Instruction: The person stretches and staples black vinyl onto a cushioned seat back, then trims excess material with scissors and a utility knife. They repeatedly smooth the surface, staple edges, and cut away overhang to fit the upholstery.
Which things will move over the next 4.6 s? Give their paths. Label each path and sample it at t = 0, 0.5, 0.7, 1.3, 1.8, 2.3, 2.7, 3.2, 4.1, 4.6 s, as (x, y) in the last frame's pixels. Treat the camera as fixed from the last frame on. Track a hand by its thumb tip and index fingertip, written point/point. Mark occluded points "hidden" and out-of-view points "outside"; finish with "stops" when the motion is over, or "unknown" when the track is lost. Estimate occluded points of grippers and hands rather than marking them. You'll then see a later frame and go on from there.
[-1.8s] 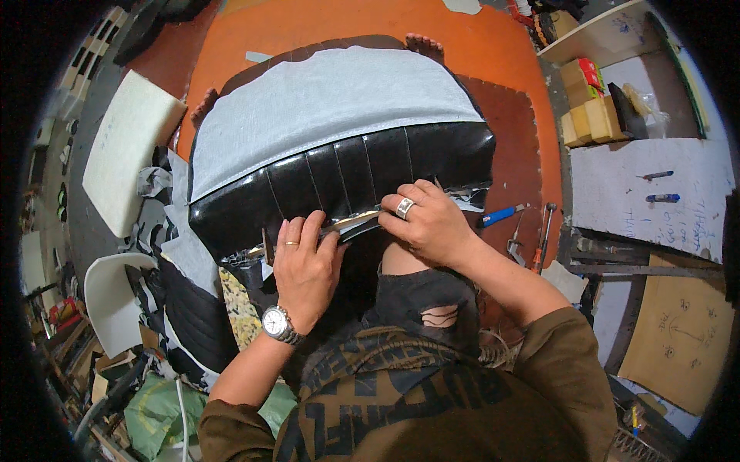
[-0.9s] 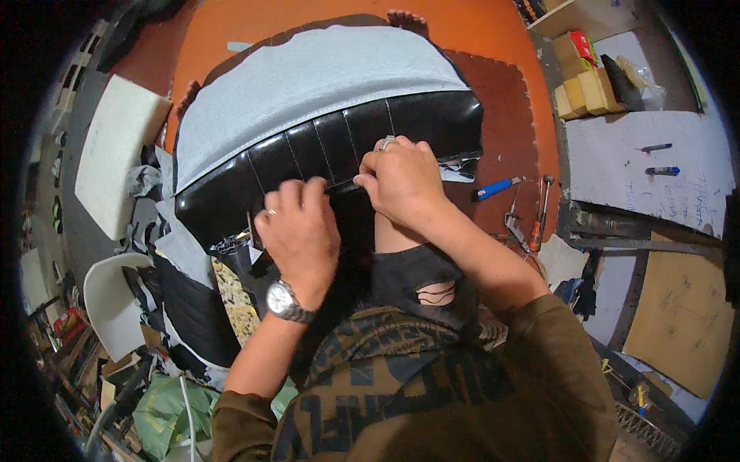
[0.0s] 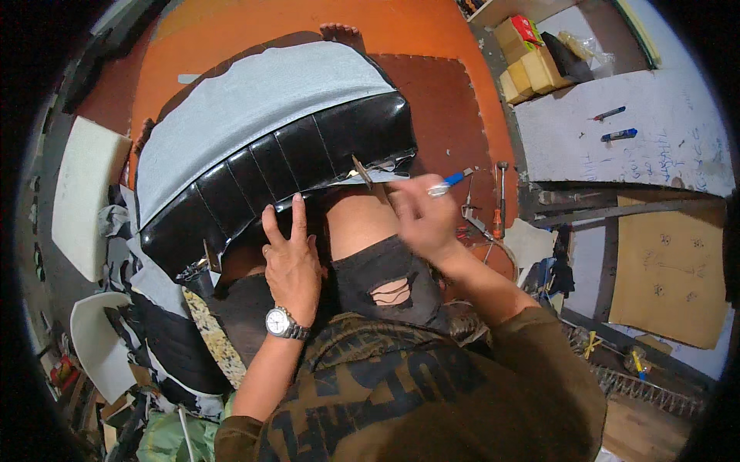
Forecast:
black vinyl and grey fabric seat back: (268, 144) (265, 147) (264, 141) (254, 151) (256, 152) (257, 152) (257, 146) (274, 134) stops
yellow pneumatic staple gun: hidden hidden hidden (348, 233) (266, 237) (264, 229) (359, 233) (477, 267) stops
large metal scissors: hidden (434, 257) (434, 257) (434, 257) (434, 257) (434, 257) (434, 257) (434, 257) (444, 267) (409, 248)
left hand: (307, 240)/(295, 196) (303, 239)/(298, 195) (299, 241)/(299, 193) (309, 232)/(311, 191) (319, 234)/(319, 219) (316, 235)/(315, 220) (304, 235)/(309, 195) (308, 217)/(294, 187) (352, 202)/(350, 193) (359, 208)/(359, 197)
right hand: (400, 199)/(395, 192) (421, 281)/(428, 284) (418, 283)/(421, 283) (385, 219)/(387, 239) (302, 229)/(315, 244) (292, 219)/(309, 239) (383, 243)/(386, 244) (470, 282)/(483, 266) (431, 275)/(431, 264) (401, 262)/(403, 285)

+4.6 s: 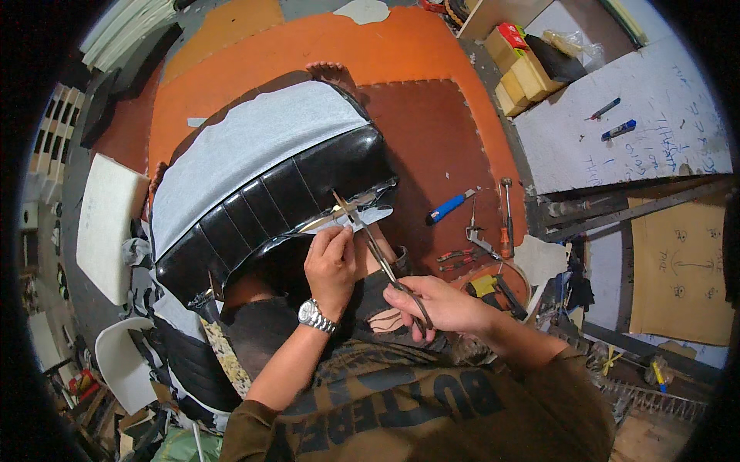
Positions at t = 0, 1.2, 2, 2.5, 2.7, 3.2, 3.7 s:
black vinyl and grey fabric seat back: (266, 179) (261, 181) (240, 196) (242, 198) (241, 197) (244, 194) (228, 199)
large metal scissors: (393, 277) (386, 280) (266, 349) (272, 347) (263, 341) (263, 336) (419, 283)
left hand: (350, 241)/(348, 230) (352, 250)/(347, 236) (231, 282)/(251, 290) (238, 290)/(259, 308) (239, 291)/(259, 311) (240, 292)/(259, 306) (228, 299)/(212, 293)
right hand: (383, 291)/(393, 313) (375, 308)/(384, 316) (248, 364)/(278, 378) (249, 362)/(285, 376) (241, 352)/(277, 367) (243, 353)/(276, 362) (400, 313)/(410, 264)

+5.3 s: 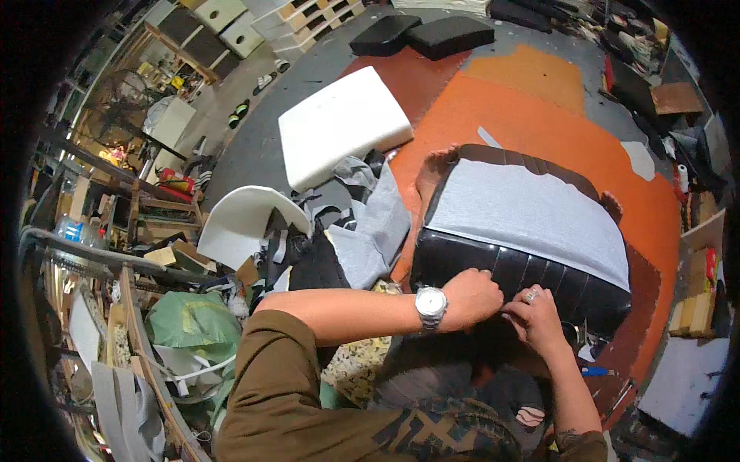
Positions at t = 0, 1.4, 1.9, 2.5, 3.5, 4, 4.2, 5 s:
black vinyl and grey fabric seat back: (524, 245) (532, 250) (532, 253) (534, 252) (547, 261) (541, 255) (540, 252) (518, 246)
yellow pneumatic staple gun: (558, 447) (558, 447) (558, 447) (558, 447) (558, 447) (558, 447) (555, 445) (590, 366)
left hand: (477, 312)/(477, 303) (463, 293)/(459, 286) (475, 309)/(485, 293) (464, 301)/(466, 294) (462, 335)/(481, 297) (459, 339)/(463, 324) (458, 342)/(458, 328) (472, 343)/(468, 331)
right hand: (506, 316)/(506, 310) (500, 304)/(504, 302) (498, 300)/(501, 295) (494, 309)/(497, 303) (506, 318)/(510, 310) (524, 427)/(537, 427) (539, 445)/(557, 445) (587, 380)/(590, 360)

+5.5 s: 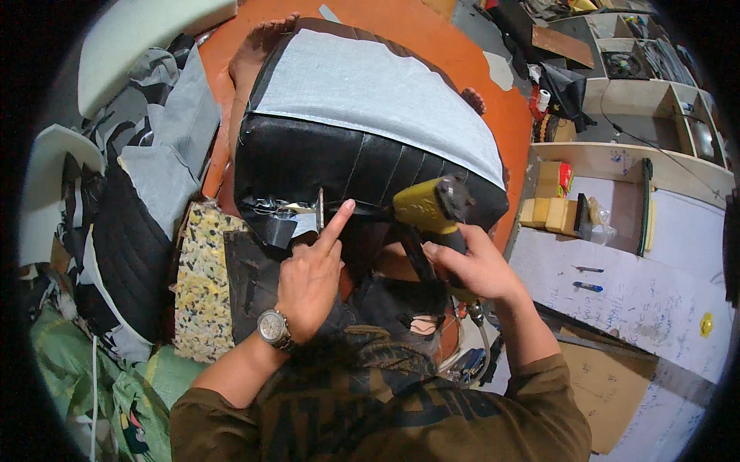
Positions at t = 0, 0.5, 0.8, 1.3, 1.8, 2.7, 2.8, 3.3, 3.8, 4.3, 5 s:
black vinyl and grey fabric seat back: (370, 136) (368, 137) (366, 135) (375, 134) (375, 134) (407, 143) (403, 140) (403, 142) (401, 142) (399, 141) (392, 138)
yellow pneumatic staple gun: (435, 229) (416, 219) (403, 211) (386, 200) (462, 274) hidden hidden hidden hidden hidden hidden
left hand: (336, 264)/(326, 256) (336, 271)/(323, 251) (338, 270)/(321, 248) (336, 305)/(326, 265) (336, 293)/(331, 265) (406, 241)/(411, 229) (412, 230)/(420, 219) (412, 234)/(424, 229) (425, 232)/(428, 222) (434, 220)/(430, 215) (409, 248)/(408, 238)
right hand: (428, 252)/(421, 243) (409, 243)/(412, 241) (396, 239)/(403, 240) (375, 237)/(379, 235) (439, 289)/(425, 259) (442, 282)/(445, 274) (440, 267)/(443, 256) (434, 244)/(436, 235) (443, 238)/(445, 226) (446, 225)/(449, 217) (440, 211)/(450, 204)

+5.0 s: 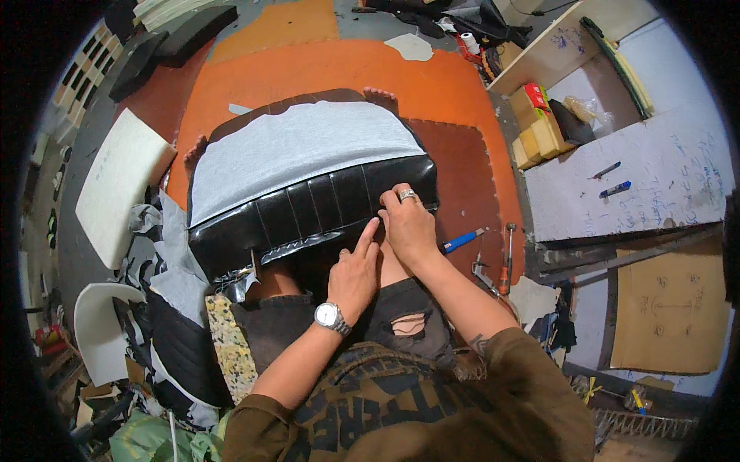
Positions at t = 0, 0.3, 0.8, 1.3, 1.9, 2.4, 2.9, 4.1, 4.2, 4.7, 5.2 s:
yellow pneumatic staple gun: hidden hidden hidden (451, 297) (414, 253) (398, 247) (394, 245) (380, 229) (380, 226) (362, 227) (378, 238)
left hand: (376, 258)/(371, 249) (375, 257)/(371, 250) (374, 259)/(371, 254) (377, 257)/(372, 253) (379, 259)/(379, 257) (380, 258)/(382, 249) (379, 259)/(384, 232) (366, 275)/(358, 271) (362, 283)/(353, 275) (348, 279)/(346, 281) (356, 288)/(347, 266)
right hand: (382, 211)/(386, 201) (439, 234)/(440, 229) (437, 350)/(443, 350) (444, 318)/(451, 313) (432, 267)/(422, 246) (409, 256)/(412, 260) (402, 253)/(407, 257) (389, 242)/(398, 249) (389, 242)/(399, 249) (373, 243)/(385, 250) (390, 261)/(394, 262)

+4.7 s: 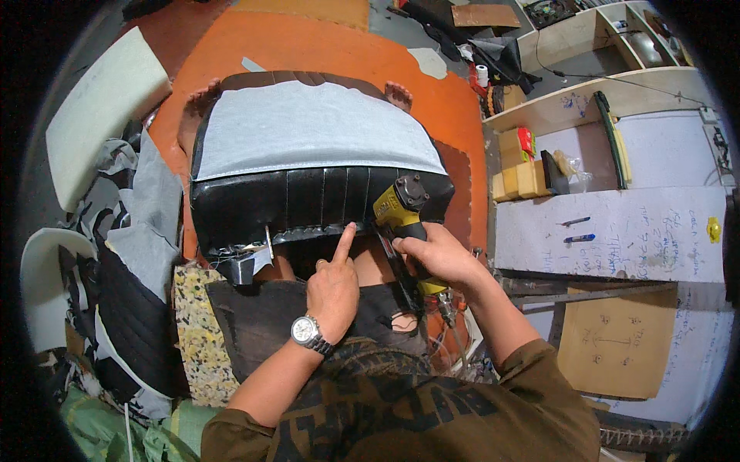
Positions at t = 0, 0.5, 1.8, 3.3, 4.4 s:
black vinyl and grey fabric seat back: (318, 169) (319, 163) (371, 164) (359, 167) (349, 163)
yellow pneumatic staple gun: (405, 229) (421, 242) (414, 308) stops
left hand: (342, 273)/(339, 275) (352, 284)/(347, 260) (404, 229)/(406, 222) (411, 237)/(415, 225) (397, 231)/(393, 227)
right hand: (395, 244)/(402, 253) (412, 264)/(409, 266) (423, 227)/(429, 223) (424, 232)/(428, 224) (422, 235)/(422, 227)

